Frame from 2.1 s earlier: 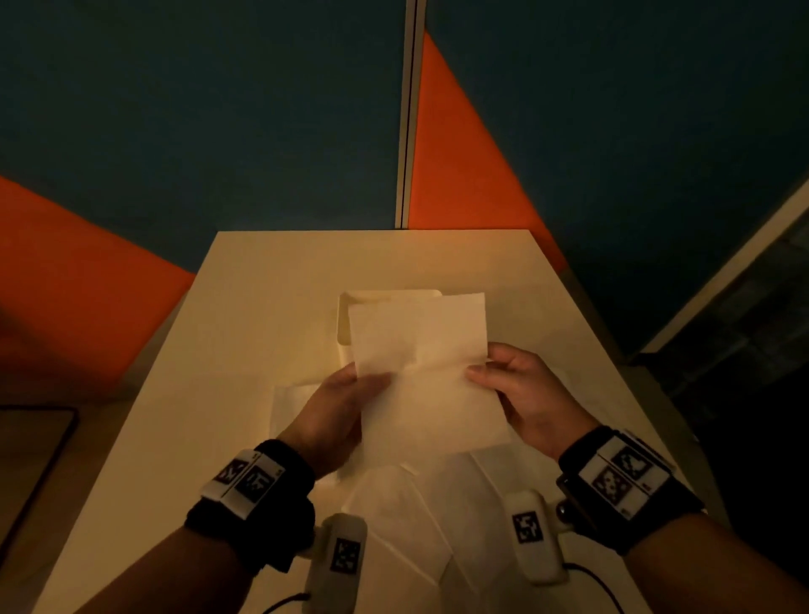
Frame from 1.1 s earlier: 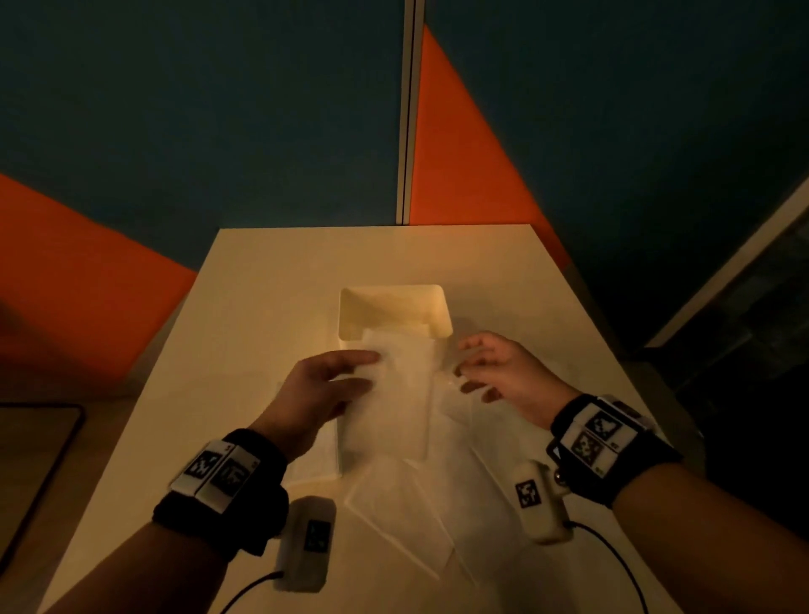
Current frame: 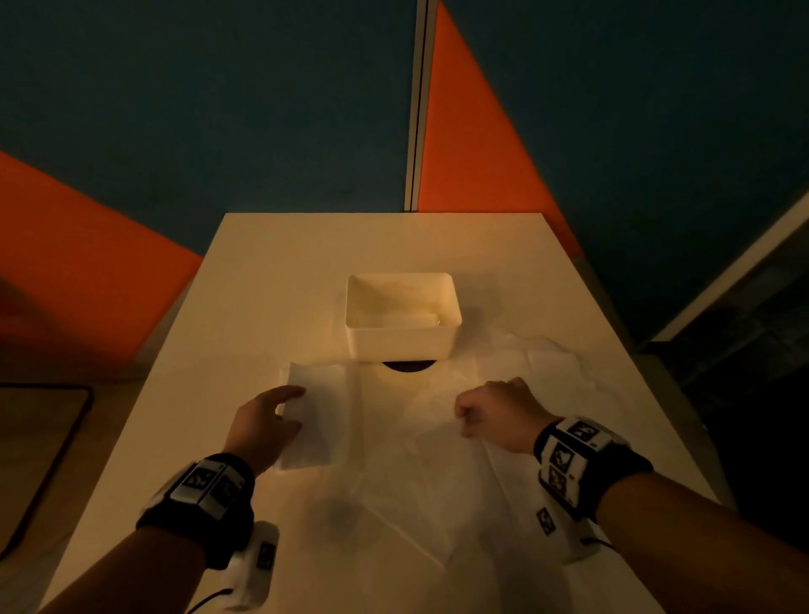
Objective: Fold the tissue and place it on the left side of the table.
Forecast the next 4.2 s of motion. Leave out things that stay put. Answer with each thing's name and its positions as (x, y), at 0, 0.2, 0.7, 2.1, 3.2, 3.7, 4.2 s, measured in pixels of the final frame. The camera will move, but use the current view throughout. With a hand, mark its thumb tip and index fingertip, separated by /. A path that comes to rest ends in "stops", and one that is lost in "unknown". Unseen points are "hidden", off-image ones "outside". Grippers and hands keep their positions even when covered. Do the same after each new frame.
white tissue: (455, 471) (445, 447) (449, 352) (334, 396) (322, 442) stops
white tissue: (404, 496) (404, 496) (404, 496) (404, 496) (443, 418) (428, 378) (432, 360)
left hand: (295, 424)/(304, 390) (292, 422)/(300, 390) (404, 362)/(412, 365) (322, 380)/(328, 361) (405, 416)/(402, 337) (397, 343)/(402, 355) (396, 332)/(400, 337)
right hand: (456, 422)/(454, 417) (461, 400)/(464, 394) (490, 320)/(488, 316) (482, 418)/(489, 410) (444, 381)/(446, 378) (464, 335)/(476, 306) (475, 352)/(469, 336)

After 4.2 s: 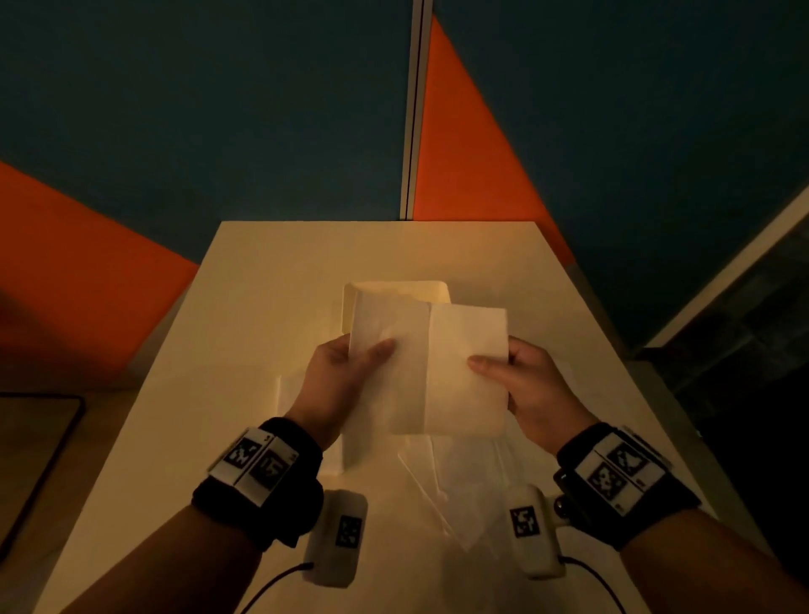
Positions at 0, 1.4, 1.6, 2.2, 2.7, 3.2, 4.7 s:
white tissue: (427, 367) (310, 426) (304, 418) stops
white tissue: hidden (533, 427) (533, 427) (540, 426) (535, 418) (460, 372) (423, 388)
left hand: (392, 340)/(396, 345) (296, 445)/(303, 413) (291, 448)/(302, 414) (292, 444)/(299, 413) (306, 433)/(301, 401) (400, 374)/(413, 369) (432, 397)/(438, 366)
right hand: (470, 359)/(464, 343) (503, 455)/(511, 400) (508, 452)/(525, 404) (547, 419)/(548, 427) (521, 381)/(523, 337) (476, 327)/(467, 296) (433, 375)/(433, 349)

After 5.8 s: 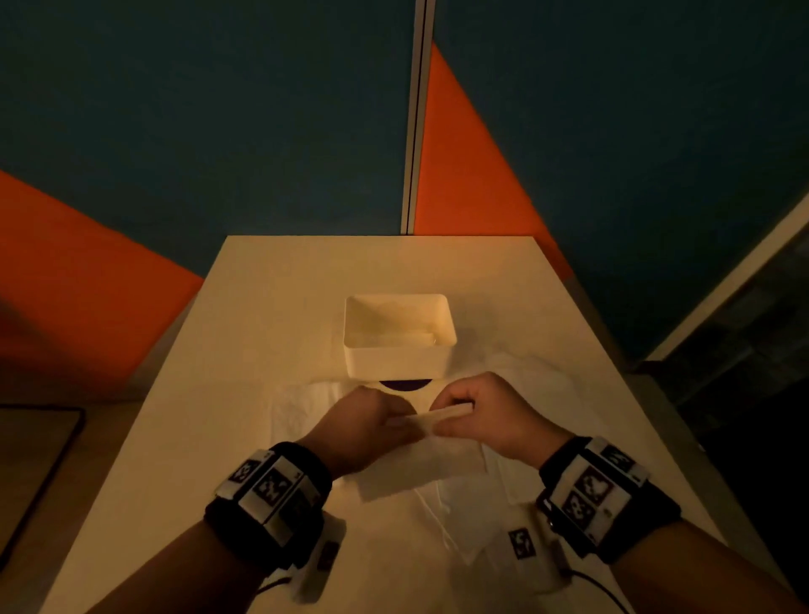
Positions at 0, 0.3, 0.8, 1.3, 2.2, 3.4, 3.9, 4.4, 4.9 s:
white tissue: (421, 456) (327, 408) (310, 432) (316, 438) (316, 438) (316, 438) (316, 438) hidden hidden
white tissue: hidden hidden (515, 432) (517, 426) (484, 364) (434, 420) (442, 429) (344, 404) (317, 425)
left hand: (426, 426)/(415, 436) (313, 397)/(318, 403) (294, 432)/(280, 418) (304, 430)/(289, 410) (373, 391)/(343, 356) (425, 410)/(431, 410) (440, 427)/(436, 419) (332, 388)/(335, 396) (296, 432)/(297, 387)
right hand: (429, 431)/(429, 420) (515, 412)/(516, 399) (512, 446)/(520, 411) (521, 426)/(519, 407) (505, 337)/(499, 353) (449, 433)/(440, 358) (456, 393)/(450, 379) (523, 404)/(521, 395) (531, 483)/(513, 426)

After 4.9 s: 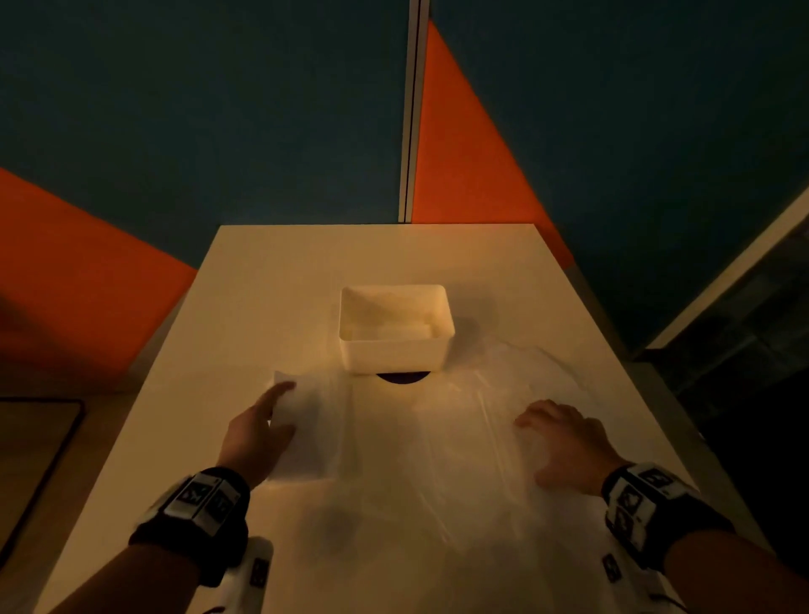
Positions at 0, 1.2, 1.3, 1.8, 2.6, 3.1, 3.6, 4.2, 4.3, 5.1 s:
white tissue: (531, 443) (505, 377) (494, 375) (444, 375) (454, 468) (334, 411) (308, 427) (309, 419) stops
white tissue: hidden hidden hidden hidden hidden hidden (525, 437) (526, 440) (528, 440) (542, 420)
left hand: (291, 426)/(292, 381) (308, 427)/(283, 384) (309, 429)/(282, 386) (386, 348)/(408, 365) (423, 422)/(453, 407) (315, 416)/(318, 382) (292, 449)/(291, 405) stops
right hand: (530, 476)/(512, 418) (531, 346)/(526, 340) (525, 347)/(516, 341) (482, 348)/(475, 337) (450, 388)/(451, 391) (528, 409)/(518, 387) (522, 445)/(506, 380) (513, 419)/(520, 386) (516, 421)/(529, 392) (546, 378)/(547, 378)

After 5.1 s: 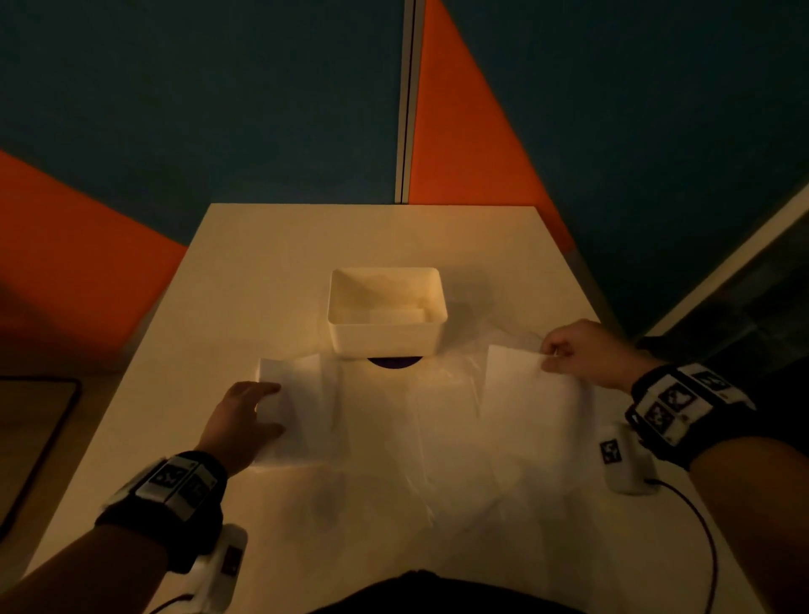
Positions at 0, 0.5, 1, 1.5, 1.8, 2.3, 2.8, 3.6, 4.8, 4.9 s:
white tissue: (533, 408) (476, 367) (442, 416) (452, 410) (440, 429) (331, 401) (294, 410) (298, 434) stops
white tissue: hidden hidden hidden hidden hidden hidden (504, 423) (463, 373) (426, 407) (417, 427)
left hand: (280, 432)/(275, 392) (393, 382)/(395, 403) (403, 390)/(411, 366) (394, 394)/(413, 379) (417, 394)/(443, 386) (316, 383)/(326, 351) (285, 417)/(285, 379) (341, 382)/(335, 368) (402, 368)/(423, 369) (414, 383)/(431, 374)
right hand: (539, 365)/(540, 365) (511, 338)/(500, 332) (488, 369)/(477, 365) (491, 377)/(482, 362) (457, 362)/(458, 367) (493, 397)/(483, 354) (472, 421)/(466, 369) (479, 344)/(476, 342) (463, 364)/(457, 367) (446, 368)/(444, 376)

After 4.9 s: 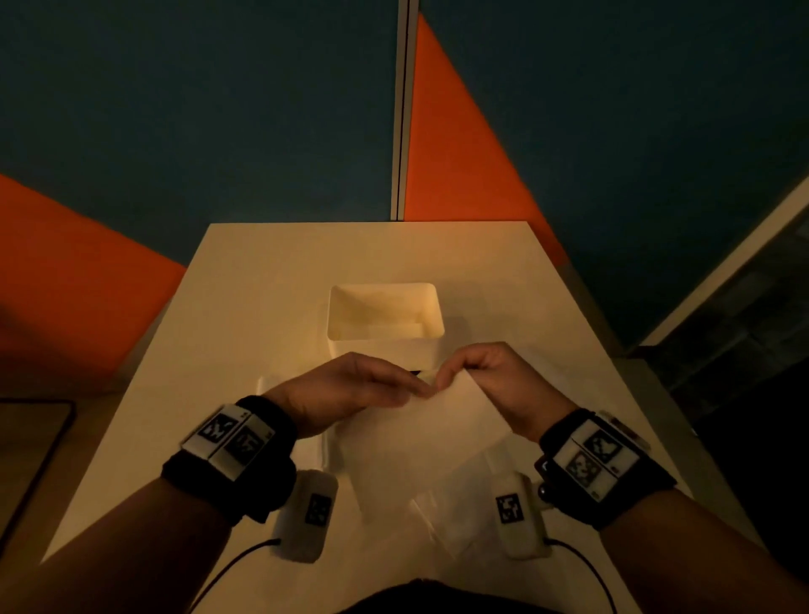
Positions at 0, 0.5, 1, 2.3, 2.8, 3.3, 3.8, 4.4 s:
white tissue: (417, 441) (361, 400) (298, 426) (277, 396) (277, 396) (277, 396) (277, 396) hidden
white tissue: hidden hidden (501, 425) (458, 387) (431, 375) (418, 368) (428, 417) (318, 400)
left hand: (414, 397)/(430, 388) (353, 374)/(365, 362) (285, 425)/(283, 396) (416, 370)/(418, 369) (396, 368)/(396, 347) (391, 361)/(392, 354) (425, 417)/(449, 394) (312, 393)/(308, 355)
right hand: (444, 382)/(443, 390) (490, 366)/(483, 353) (488, 434)/(494, 390) (477, 324)/(468, 328) (469, 338)/(477, 300) (453, 368)/(459, 358) (427, 364)/(427, 348) (479, 411)/(485, 388)

